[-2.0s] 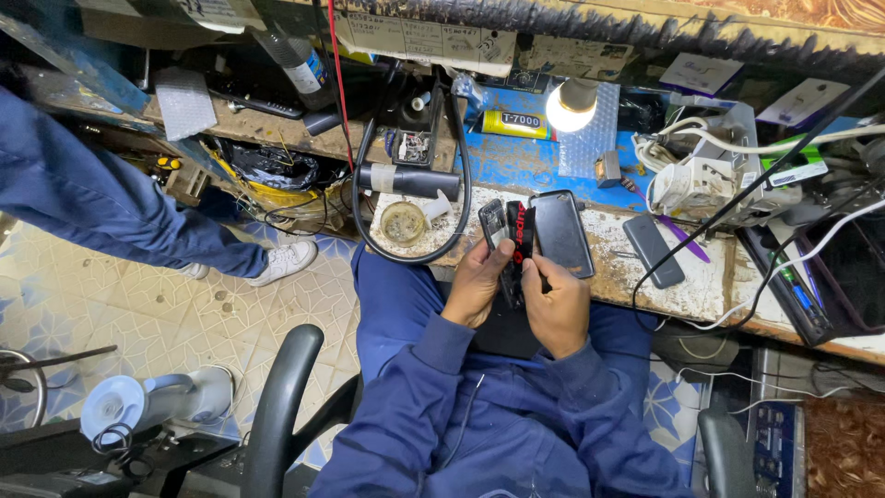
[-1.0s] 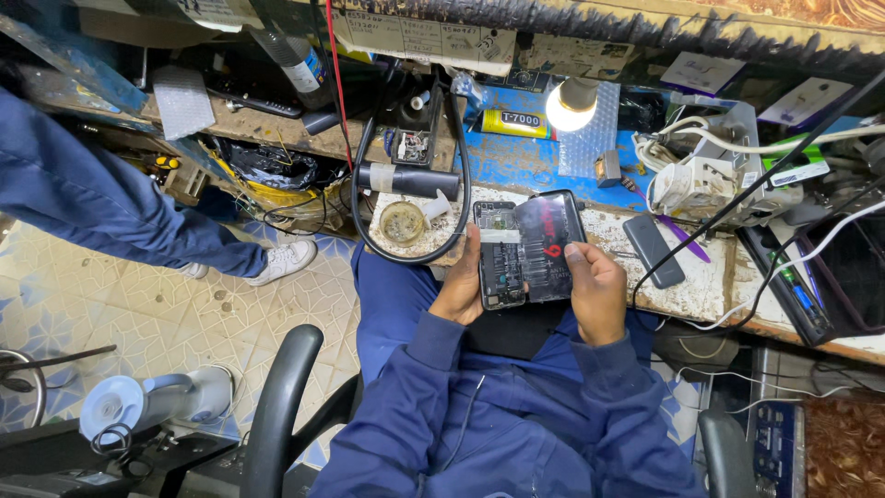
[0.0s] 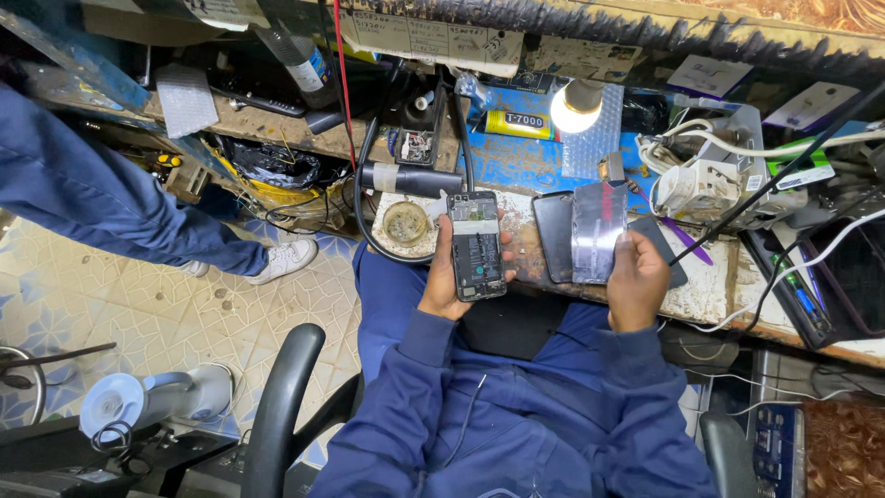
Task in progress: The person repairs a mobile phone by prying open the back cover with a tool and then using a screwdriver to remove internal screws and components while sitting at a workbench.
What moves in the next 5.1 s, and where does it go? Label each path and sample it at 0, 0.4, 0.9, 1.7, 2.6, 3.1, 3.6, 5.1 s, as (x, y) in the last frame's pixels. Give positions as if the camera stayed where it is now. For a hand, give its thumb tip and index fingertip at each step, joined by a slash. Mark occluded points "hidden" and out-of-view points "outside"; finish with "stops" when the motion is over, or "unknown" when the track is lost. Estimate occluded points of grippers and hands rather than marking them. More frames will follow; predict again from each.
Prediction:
opened smartphone with exposed battery: (476, 246) (488, 253) (495, 261) (493, 259) (478, 247) (485, 260) stops
screen protector with red Super 9 lettering: (599, 234) (566, 232) (558, 235) stops
left hand: (441, 216)/(501, 212) (455, 221)/(520, 221) (464, 228)/(530, 238) (463, 226)/(532, 239) (447, 223)/(506, 223) (458, 228)/(520, 242) (456, 234)/(517, 241) (458, 226)/(508, 243)
right hand: (630, 238)/(619, 233) (603, 225)/(593, 215) (559, 265)/(525, 264) (543, 284)/(554, 252) (462, 173)/(462, 142) (450, 369)/(427, 357) (583, 326)/(574, 319) (392, 99)/(398, 83)

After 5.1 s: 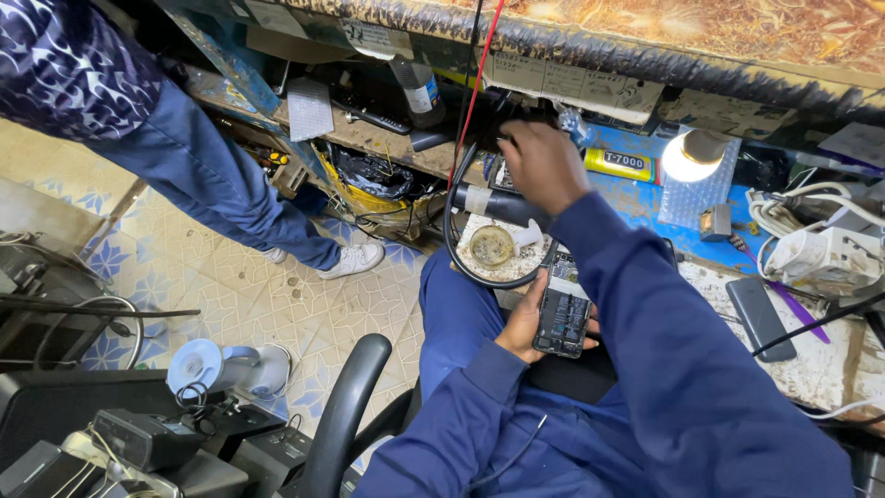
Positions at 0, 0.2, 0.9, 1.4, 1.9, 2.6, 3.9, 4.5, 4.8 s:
opened smartphone with exposed battery: (564, 307) (554, 331) (558, 319) (573, 306) (602, 289) (564, 285) (590, 285) stops
green-handled screwdriver: hidden hidden hidden (607, 235) (708, 366) (684, 330) (627, 357) stops
left hand: (544, 269)/(594, 294) (549, 266)/(577, 275) (559, 258)/(580, 265) (556, 274)/(609, 301) (573, 262)/(634, 268) (546, 259)/(592, 279) (562, 259)/(626, 277) stops
right hand: (498, 141)/(505, 125) (485, 107)/(497, 109) (494, 107)/(500, 95) (590, 232)/(578, 226) (714, 383)/(719, 369) (698, 334)/(696, 330) (636, 363)/(645, 359) (639, 363)/(648, 358) (628, 369)/(634, 362)

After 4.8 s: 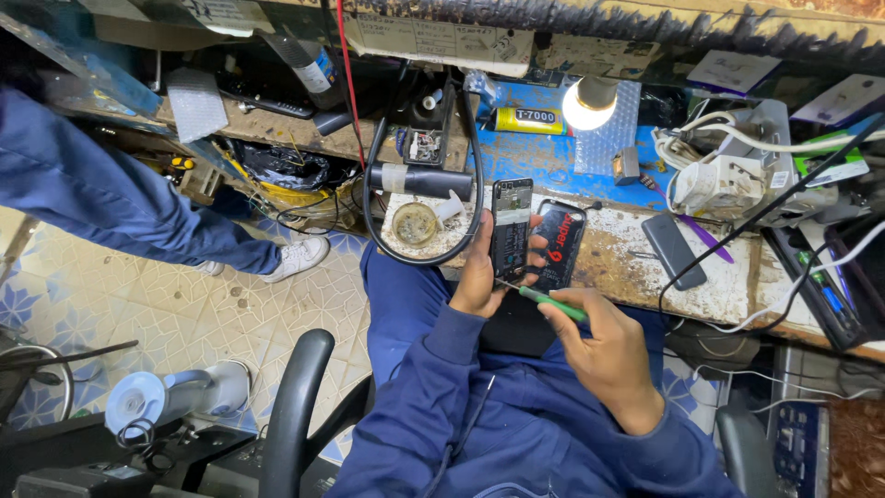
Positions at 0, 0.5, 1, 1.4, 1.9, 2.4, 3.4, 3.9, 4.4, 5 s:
opened smartphone with exposed battery: (510, 231) (503, 230) (505, 231) (487, 242) (486, 246) (481, 247) (486, 252) (523, 319) (537, 339) (536, 342)
green-handled screwdriver: (542, 299) (532, 293) (556, 301) (603, 263) (582, 189) (560, 169) (588, 214) (607, 256) (599, 261) (599, 245)
bubble wrap pouch: (606, 133) (606, 133) (606, 133) (606, 133) (606, 133) (608, 124) (617, 146) (599, 163) stops
left hand: (481, 212)/(539, 220) (479, 216)/(527, 220) (479, 216)/(530, 222) (455, 225)/(517, 228) (461, 226)/(509, 236) (455, 225)/(506, 235) (456, 234)/(511, 241) (512, 291)/(558, 318) (526, 321)/(537, 372) (523, 325)/(538, 359)
right hand: (545, 304)/(551, 296) (548, 306)/(540, 302) (576, 300)/(566, 296) (612, 277)/(606, 247) (592, 192)/(580, 182) (564, 175)/(588, 151) (601, 228)/(601, 187) (615, 276)/(618, 269) (606, 273)/(605, 258) (608, 258)/(612, 246)

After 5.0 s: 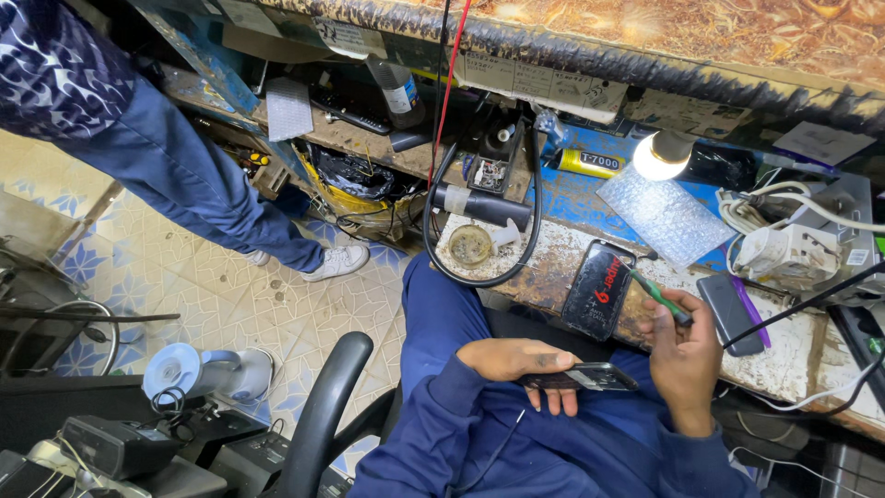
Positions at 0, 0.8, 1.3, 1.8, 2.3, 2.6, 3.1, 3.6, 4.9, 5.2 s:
opened smartphone with exposed battery: (581, 378) (567, 373) (543, 305) (518, 285) stops
green-handled screwdriver: (655, 293) (648, 280) (703, 355) (659, 341) (659, 265) (670, 252) (698, 296) (687, 270) (644, 301) (594, 343)
bubble wrap pouch: (665, 213) (665, 213) (665, 213) (665, 213) (664, 212) (651, 220) (649, 220) (662, 182) stops
left hand: (572, 357)/(580, 395) (555, 352)/(574, 386) (533, 290)/(582, 313) (496, 263)/(544, 274) stops
right hand: (663, 307)/(669, 296) (654, 286)/(633, 280) (723, 339)/(685, 330) (654, 343)/(648, 331) (667, 265)/(652, 270) (662, 273)/(648, 258) (688, 279)/(668, 296) (687, 280)/(665, 290) (652, 304)/(659, 292) (612, 353)/(609, 343)

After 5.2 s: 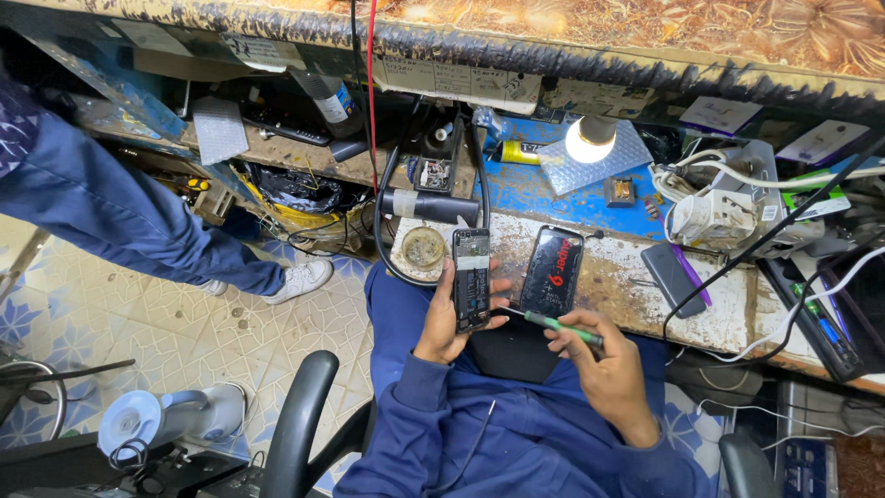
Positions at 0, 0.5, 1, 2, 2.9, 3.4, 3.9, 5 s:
opened smartphone with exposed battery: (472, 279) (472, 279) (490, 251) (514, 246) stops
green-handled screwdriver: (550, 324) (547, 328) (579, 318) (555, 318) (546, 303) (554, 298) (568, 302) (559, 298)
left hand: (447, 262)/(499, 263) (448, 263)/(501, 263) (464, 233)/(514, 236) (480, 233)/(540, 223) (491, 235)/(536, 226) (484, 231)/(532, 223) stops
right hand: (568, 331)/(565, 322) (563, 339)/(555, 326) (581, 328)/(586, 317) (564, 328)/(568, 315) (569, 313)/(557, 310) (571, 304)/(569, 283) (576, 302)/(573, 292) (567, 307)/(571, 286)

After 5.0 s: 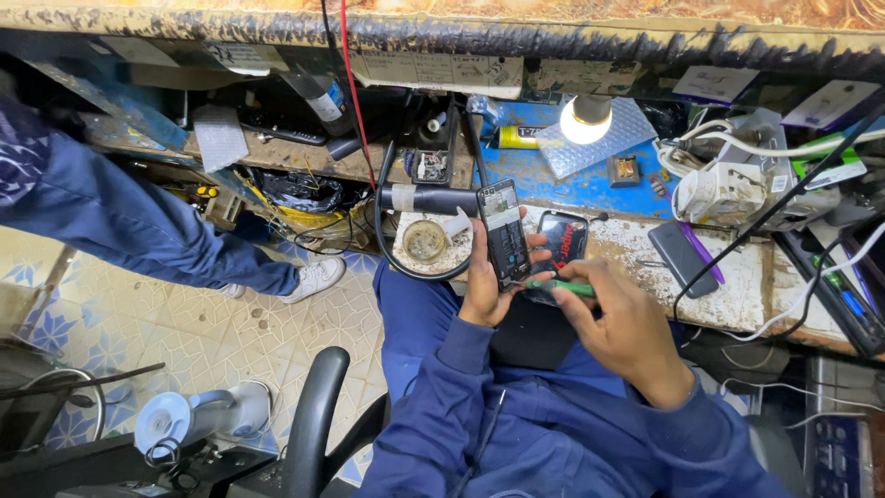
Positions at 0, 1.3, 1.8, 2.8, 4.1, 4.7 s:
left hand: (474, 223)/(524, 211) (472, 220)/(526, 211) (472, 220)/(526, 212) (475, 222)/(522, 214) (493, 222)/(531, 213) (512, 228)/(515, 219)
right hand: (562, 294)/(565, 273) (573, 288)/(571, 272) (565, 295)/(558, 279) (565, 287)/(554, 269) (535, 297)/(540, 276) (527, 289)/(526, 275)

